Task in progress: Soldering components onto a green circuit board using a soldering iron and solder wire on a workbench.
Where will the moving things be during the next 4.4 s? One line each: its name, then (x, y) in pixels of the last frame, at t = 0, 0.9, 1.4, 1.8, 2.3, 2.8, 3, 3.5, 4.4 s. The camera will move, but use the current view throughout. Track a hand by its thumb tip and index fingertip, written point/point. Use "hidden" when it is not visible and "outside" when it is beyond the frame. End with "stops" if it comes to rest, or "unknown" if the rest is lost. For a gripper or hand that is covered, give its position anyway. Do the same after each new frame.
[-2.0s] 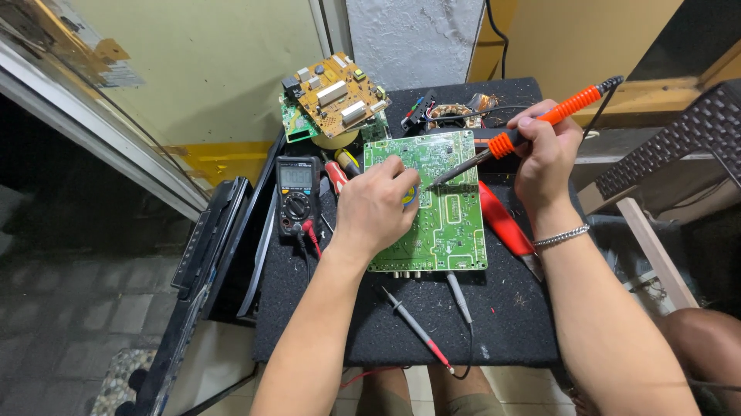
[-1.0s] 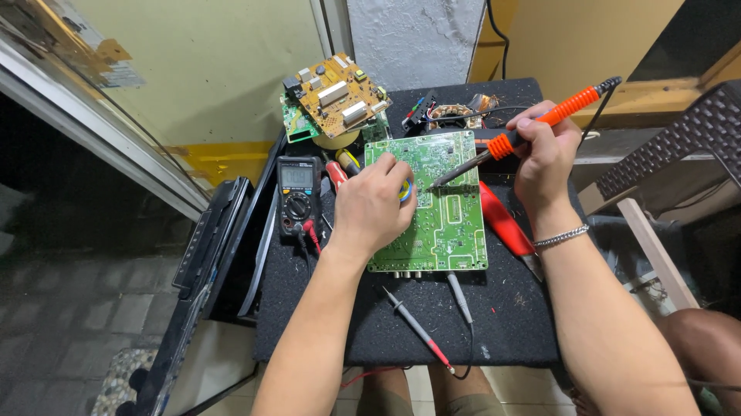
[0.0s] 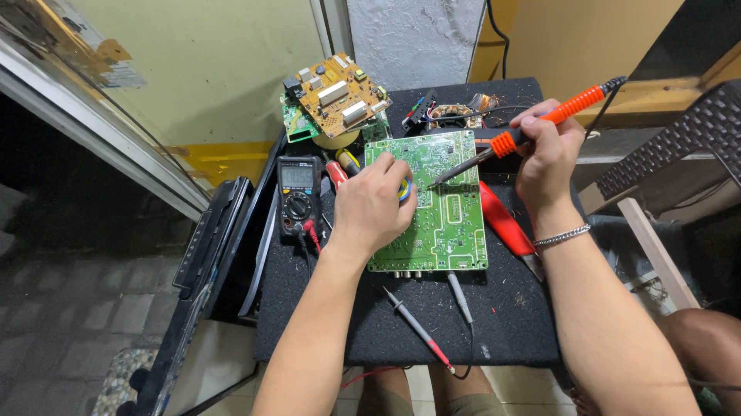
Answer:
orange-handled soldering iron: (527, 132) (527, 132) (524, 132) (522, 133) (521, 132) (525, 131) (523, 132) (526, 130) (583, 96)
blue and yellow solder wire spool: (403, 190) (403, 190) (407, 193) (407, 194) (410, 194) (386, 178) (387, 179) (386, 178) (377, 172)
left hand: (413, 189)/(405, 184) (412, 190)/(404, 184) (414, 191)/(410, 188) (413, 190)/(410, 187) (415, 191)/(411, 187) (398, 173)/(393, 171) (399, 174)/(394, 171) (401, 170)/(393, 171) (390, 160)/(388, 157)
right hand: (522, 122)/(514, 125) (523, 121)/(516, 125) (520, 121)/(514, 125) (520, 121)/(513, 127) (518, 122)/(512, 127) (523, 119)/(514, 124) (520, 121)/(513, 125) (524, 118)/(516, 122) (616, 88)/(591, 90)

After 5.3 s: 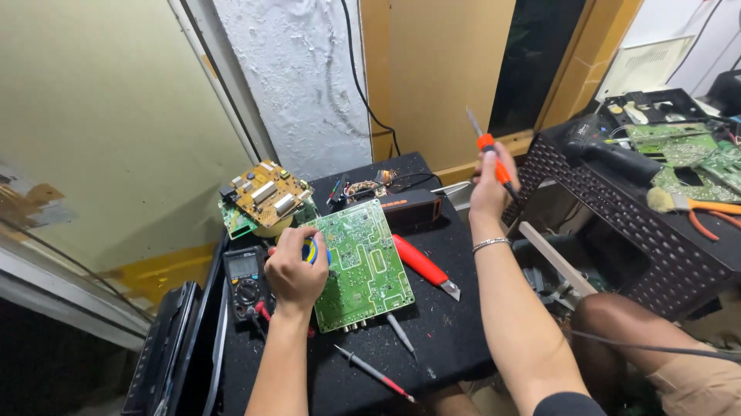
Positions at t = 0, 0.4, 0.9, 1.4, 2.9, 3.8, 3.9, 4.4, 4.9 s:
orange-handled soldering iron: (492, 156) (463, 152) (370, 205) (358, 209) (389, 177) stops
blue and yellow solder wire spool: (311, 251) (317, 248) (334, 248) (323, 252) (309, 245) (319, 245) stops
left hand: (317, 235)/(318, 236) (323, 233)/(321, 234) (339, 227)/(340, 224) (337, 234)/(333, 230) (317, 229)/(316, 231) (331, 229)/(328, 232) stops
right hand: (489, 151)/(497, 143) (454, 149)/(460, 134) (361, 223)/(358, 201) (363, 224)/(348, 209) (378, 188)/(381, 169) stops

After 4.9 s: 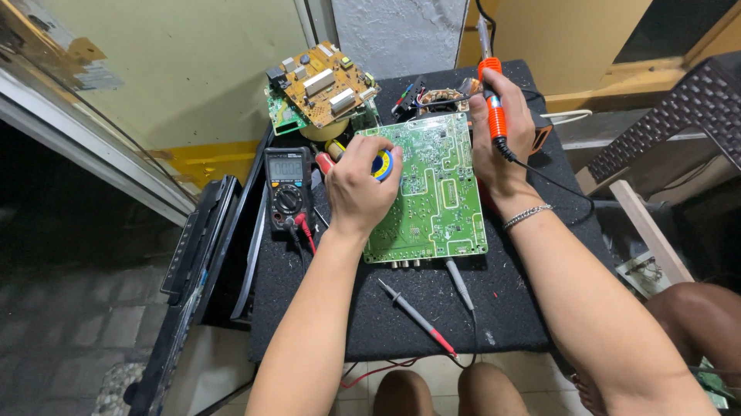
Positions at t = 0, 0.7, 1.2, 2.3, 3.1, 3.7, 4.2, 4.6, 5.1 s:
orange-handled soldering iron: (493, 89) (496, 87) (537, 82) (507, 81) (497, 89) stops
blue and yellow solder wire spool: (380, 165) (382, 164) (373, 163) (363, 138) (364, 138) (385, 151) stops
left hand: (399, 149)/(389, 153) (401, 149)/(389, 141) (388, 147)/(381, 145) (383, 115)/(374, 117) (376, 123)/(370, 126) (400, 138)/(394, 139) (398, 138)/(394, 143) (404, 140)/(396, 145) (396, 138)/(390, 143)
right hand: (478, 97)/(485, 73) (481, 97)/(489, 71) (564, 58)/(541, 74) (500, 83)/(512, 61) (487, 93)/(497, 68) (483, 91)/(491, 68) (486, 94)/(492, 73) stops

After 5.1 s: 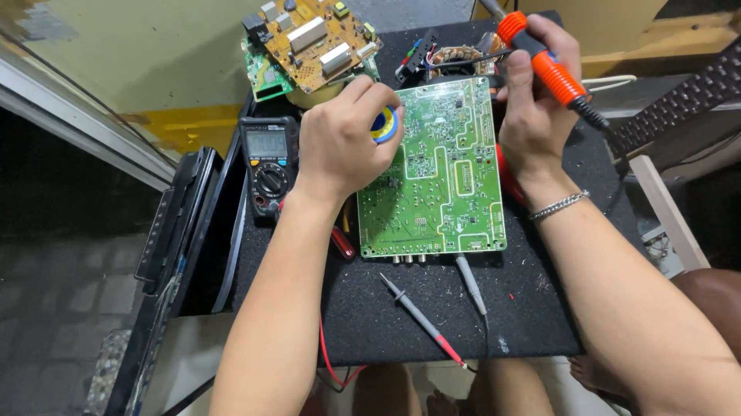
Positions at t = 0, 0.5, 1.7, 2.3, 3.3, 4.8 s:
orange-handled soldering iron: (529, 45) (598, 51) (565, 71) (566, 69) stops
blue and yellow solder wire spool: (383, 124) (385, 130) (389, 135) (391, 136) (398, 139) (401, 139)
left hand: (399, 109)/(391, 114) (396, 130)/(386, 121) (400, 135)/(389, 126) (403, 134)/(391, 129) (412, 138)/(396, 129) (414, 143)/(400, 125)
right hand: (520, 56)/(530, 25) (622, 26)/(595, 46) (575, 47)/(571, 59) (577, 46)/(573, 60) (572, 46)/(565, 64) (575, 46)/(566, 59)

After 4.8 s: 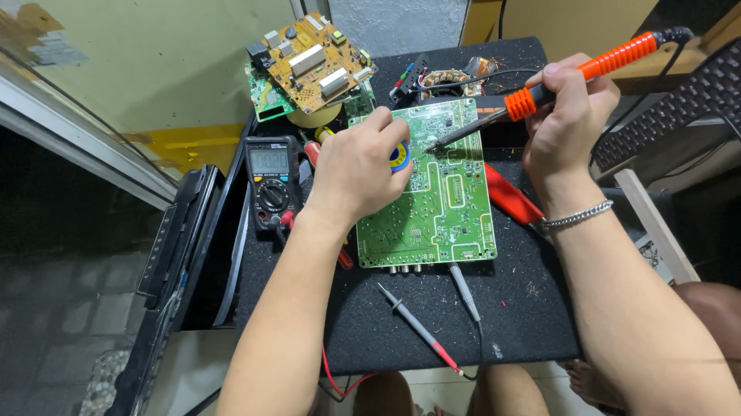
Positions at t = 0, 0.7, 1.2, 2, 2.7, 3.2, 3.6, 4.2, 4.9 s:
orange-handled soldering iron: (548, 91) (556, 103) (555, 137) (552, 195) stops
blue and yellow solder wire spool: (397, 157) (404, 160) (409, 163) (386, 142) (396, 151) (397, 152) (399, 154) (415, 160) (407, 154)
left hand: (409, 161)/(395, 145) (414, 165)/(397, 146) (415, 164)/(406, 152) (390, 139)/(386, 129) (402, 151)/(396, 140) (404, 152)/(398, 141) (405, 154)/(399, 143) (413, 159)/(413, 147) (414, 154)/(405, 144)
right hand: (552, 73)/(545, 85) (557, 86)/(539, 99) (545, 119)/(539, 121) (537, 179)/(534, 172) (532, 176)/(528, 174) (534, 174)/(529, 168) stops

